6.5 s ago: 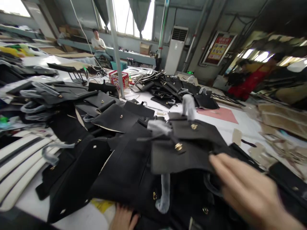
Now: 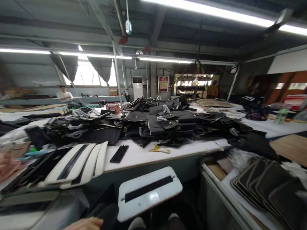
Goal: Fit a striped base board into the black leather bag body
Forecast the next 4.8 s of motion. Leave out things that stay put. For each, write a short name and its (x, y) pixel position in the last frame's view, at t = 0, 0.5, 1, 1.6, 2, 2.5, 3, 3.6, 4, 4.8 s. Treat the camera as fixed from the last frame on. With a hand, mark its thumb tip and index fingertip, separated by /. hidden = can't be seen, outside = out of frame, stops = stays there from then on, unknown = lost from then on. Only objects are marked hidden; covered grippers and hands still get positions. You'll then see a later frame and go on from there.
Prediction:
black leather bag body: hidden hidden hidden (73, 217) (74, 227) outside outside outside outside (85, 228)

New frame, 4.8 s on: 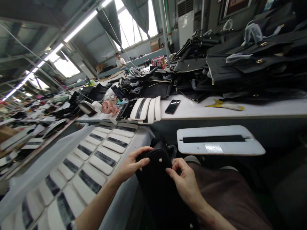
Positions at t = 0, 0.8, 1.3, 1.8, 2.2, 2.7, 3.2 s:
black studded base board with striped back: (163, 188) (157, 182) (157, 184) (156, 184) (147, 190) (146, 192) (151, 202)
black leather bag body: (162, 147) (158, 146) (148, 149) (147, 150) (139, 153) (143, 152) (144, 155)
left hand: (150, 159)/(153, 149) (152, 155)/(150, 147) (140, 168)/(144, 163) (138, 167)/(142, 167) (125, 167)/(131, 169) (128, 168)/(130, 170) (129, 169)/(132, 171)
right hand: (169, 167)/(176, 173) (162, 159)/(168, 161) (165, 157)/(170, 161) (164, 153)/(169, 157) (157, 159)/(162, 161) (155, 162)/(158, 165) (160, 160)/(165, 164)

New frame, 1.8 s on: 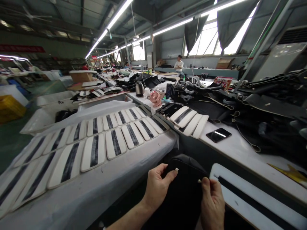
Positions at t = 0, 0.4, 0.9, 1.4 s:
black studded base board with striped back: (182, 198) (178, 198) (179, 199) (181, 213)
left hand: (176, 170)/(176, 172) (170, 162)/(169, 167) (170, 164)/(168, 166) (173, 167)/(172, 170)
right hand: (204, 178)/(201, 183) (201, 180)/(199, 184) (198, 180)/(197, 186) (204, 183)/(203, 189)

